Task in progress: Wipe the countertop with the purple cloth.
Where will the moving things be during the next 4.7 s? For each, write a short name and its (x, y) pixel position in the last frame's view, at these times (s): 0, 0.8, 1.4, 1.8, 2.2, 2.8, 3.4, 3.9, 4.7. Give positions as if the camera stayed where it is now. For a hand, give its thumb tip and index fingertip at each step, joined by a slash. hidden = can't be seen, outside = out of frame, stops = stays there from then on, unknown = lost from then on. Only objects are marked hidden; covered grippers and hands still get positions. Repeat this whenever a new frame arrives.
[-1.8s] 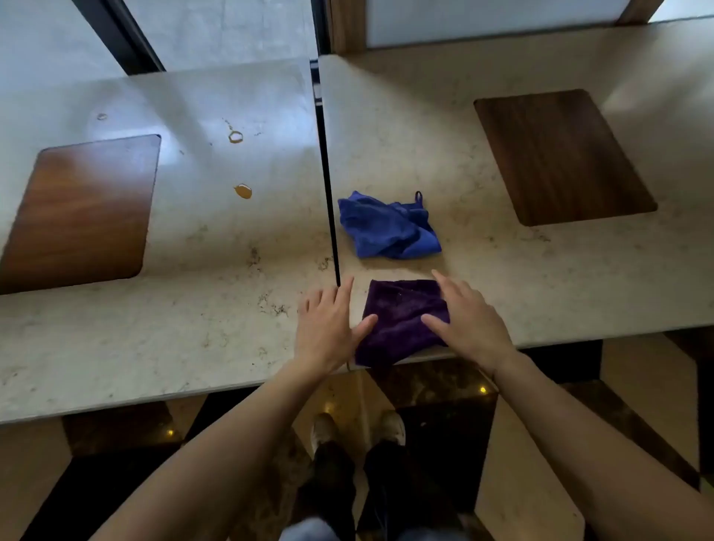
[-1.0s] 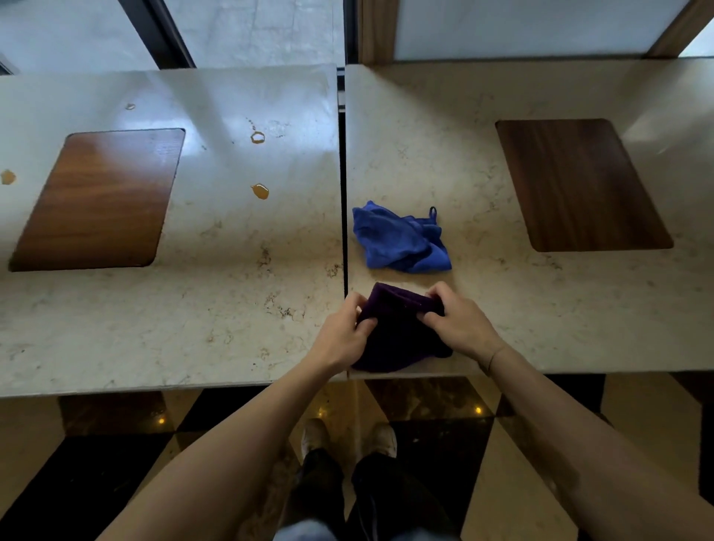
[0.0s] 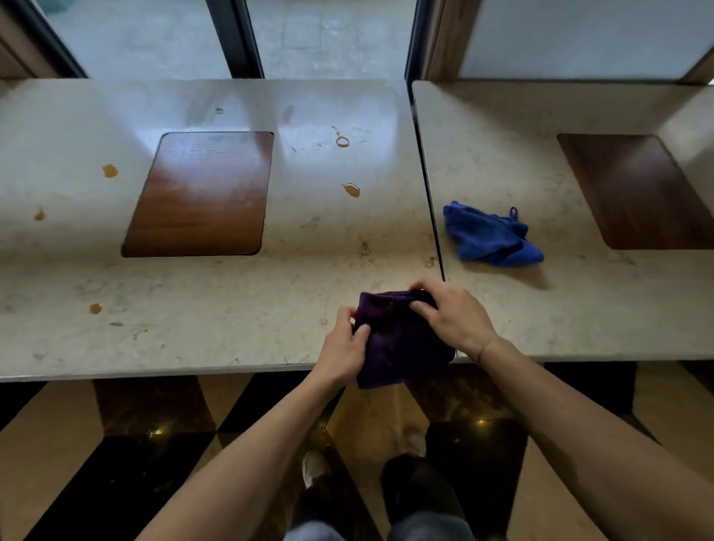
purple cloth: (402, 339) (401, 315) (390, 214) (386, 119) (356, 82) (347, 209) (302, 309) (322, 155) (283, 104)
left hand: (365, 319)/(366, 314) (326, 301)/(318, 275) (308, 223)/(301, 194) (295, 212)/(291, 194) (294, 216)/(289, 198) (288, 217)/(278, 198) (247, 242)/(240, 215) (247, 209)/(244, 184) (246, 213)/(242, 187)
right hand: (412, 299)/(407, 290) (363, 336)/(374, 297) (356, 221)/(373, 197) (360, 123)/(373, 110) (332, 89)/(338, 78) (319, 225)/(323, 200) (259, 319)/(276, 287) (290, 158)/(309, 137) (263, 118)/(267, 103)

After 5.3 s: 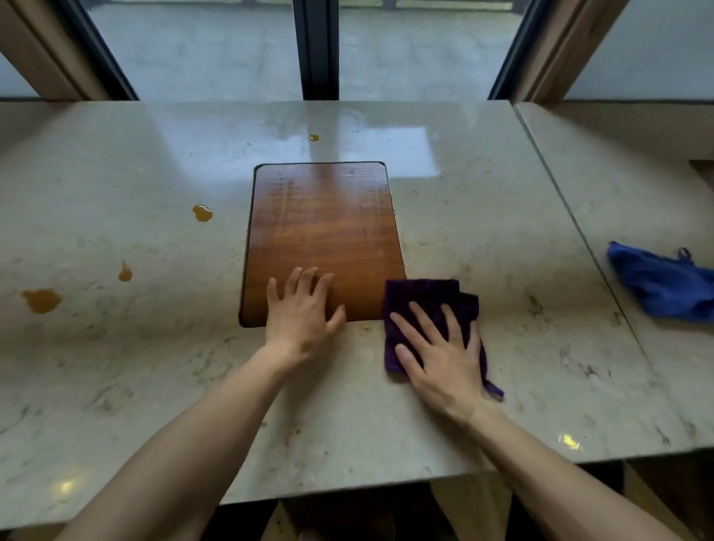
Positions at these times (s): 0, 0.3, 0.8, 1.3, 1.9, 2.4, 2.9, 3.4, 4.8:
purple cloth: (433, 327) (415, 437) (381, 332) (355, 167) (323, 114) (324, 206) (306, 416) (276, 349) (240, 174)
left hand: (341, 305)/(327, 274) (324, 313)/(312, 281) (300, 278)/(289, 248) (289, 226)/(278, 203) (293, 247)/(283, 218) (278, 236)/(266, 224) (219, 332)/(215, 302) (213, 311)/(201, 280) (212, 321)/(206, 284)
right hand: (400, 350)/(398, 315) (374, 481)/(376, 428) (338, 318)/(353, 284) (327, 158)/(336, 143) (298, 109)/(299, 101) (292, 215)/(289, 201) (267, 422)/(269, 388) (240, 324)/(252, 294) (210, 181)/(209, 168)

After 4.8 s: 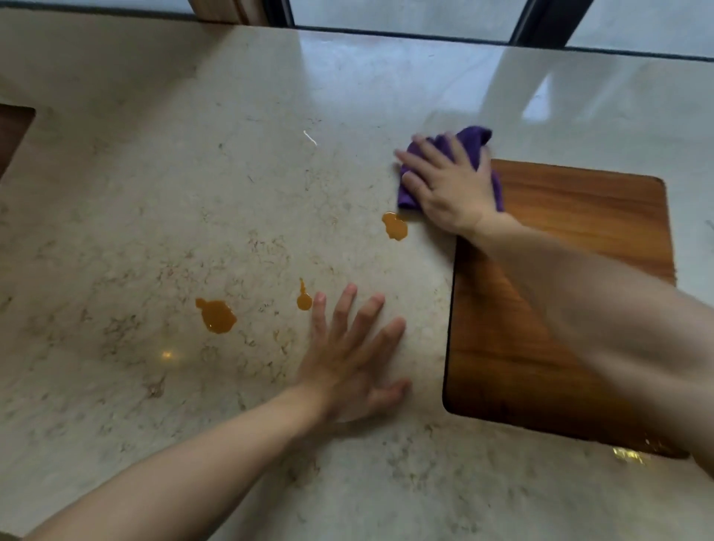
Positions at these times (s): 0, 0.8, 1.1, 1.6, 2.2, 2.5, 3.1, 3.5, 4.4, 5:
purple cloth: (448, 173) outside (380, 429) (455, 177) (418, 85) (375, 254) outside (284, 386) (362, 59) (283, 238)
left hand: (403, 384)/(390, 325) (279, 322)/(271, 279) (290, 237)/(279, 194) (277, 226)/(259, 178) (278, 238)/(262, 188) (272, 237)/(257, 188) (161, 307)/(159, 264) (176, 259)/(171, 219) (194, 208)/(184, 170) (187, 210)/(181, 172)
right hand: (410, 179)/(403, 154) outside/(333, 501) (342, 396)/(361, 357) (420, 145)/(432, 122) (379, 89)/(379, 74) (332, 248)/(332, 221) outside/(211, 502) (249, 357)/(270, 319) (326, 46)/(335, 35) (244, 236)/(249, 210)

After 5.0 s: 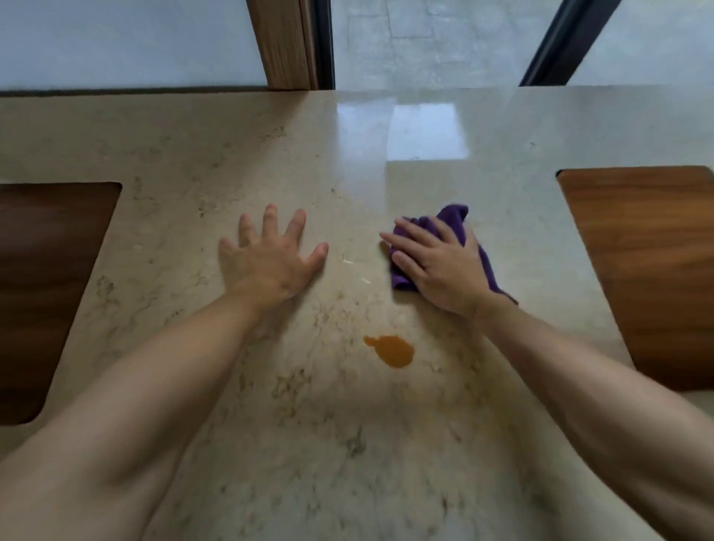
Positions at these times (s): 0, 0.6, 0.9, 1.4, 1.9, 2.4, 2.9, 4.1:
purple cloth: (441, 254) outside (404, 496) (404, 202) (373, 108) (343, 225) outside (330, 107)
left hand: (324, 248)/(299, 215) (294, 349)/(277, 318) (299, 317)/(282, 277) (290, 227)/(264, 181) (289, 233)/(260, 182) (274, 235)/(256, 189) (221, 359)/(212, 305) (226, 270)/(205, 205)
right hand: (403, 259)/(389, 237) outside/(375, 532) (350, 480)/(359, 426) (370, 180)/(372, 159) (338, 99)/(339, 90) (301, 236)/(294, 216) outside/(275, 526) (291, 97)/(299, 97)

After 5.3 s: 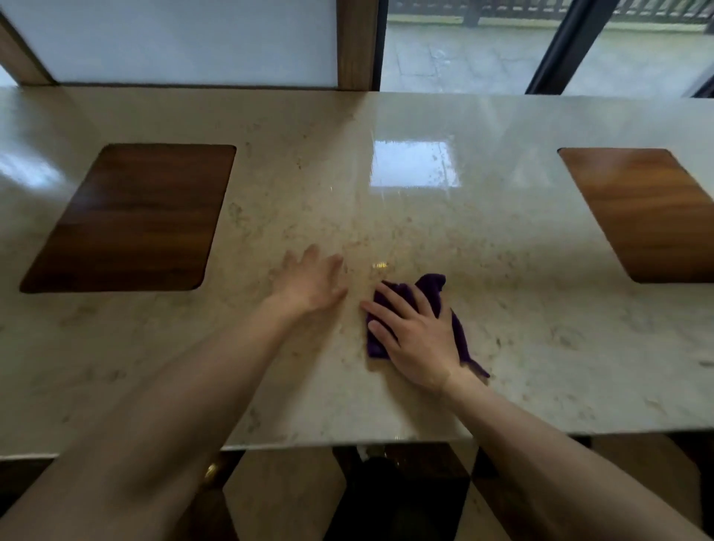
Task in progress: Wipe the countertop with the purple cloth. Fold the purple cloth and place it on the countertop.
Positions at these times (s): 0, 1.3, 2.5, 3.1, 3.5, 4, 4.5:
purple cloth: (415, 320) (433, 405) hidden hidden hidden outside outside
left hand: (344, 287)/(336, 256) (416, 375)/(412, 364) unknown
right hand: (374, 319)/(368, 295) (458, 397)/(465, 381) unknown

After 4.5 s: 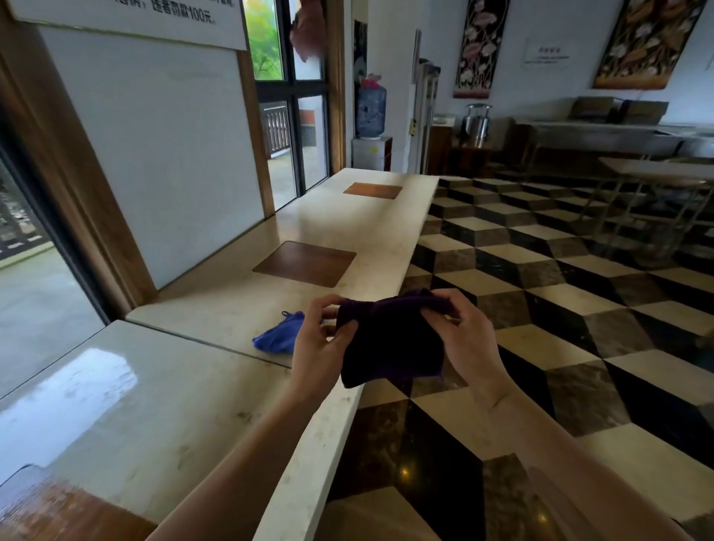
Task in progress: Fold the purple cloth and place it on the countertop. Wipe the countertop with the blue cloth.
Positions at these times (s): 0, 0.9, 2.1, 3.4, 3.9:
purple cloth: (393, 338) (372, 264) (346, 345) stops
blue cloth: (281, 335) (281, 335) (281, 335) (288, 332) (280, 313)
left hand: (355, 318)/(351, 299) (345, 262)/(339, 251) (323, 352)/(316, 348) (270, 339)/(260, 338) (258, 322)/(254, 313)
right hand: (426, 301)/(423, 290) (381, 243)/(376, 236) (335, 327)/(331, 328) (296, 324)/(288, 321) (286, 302)/(280, 297)

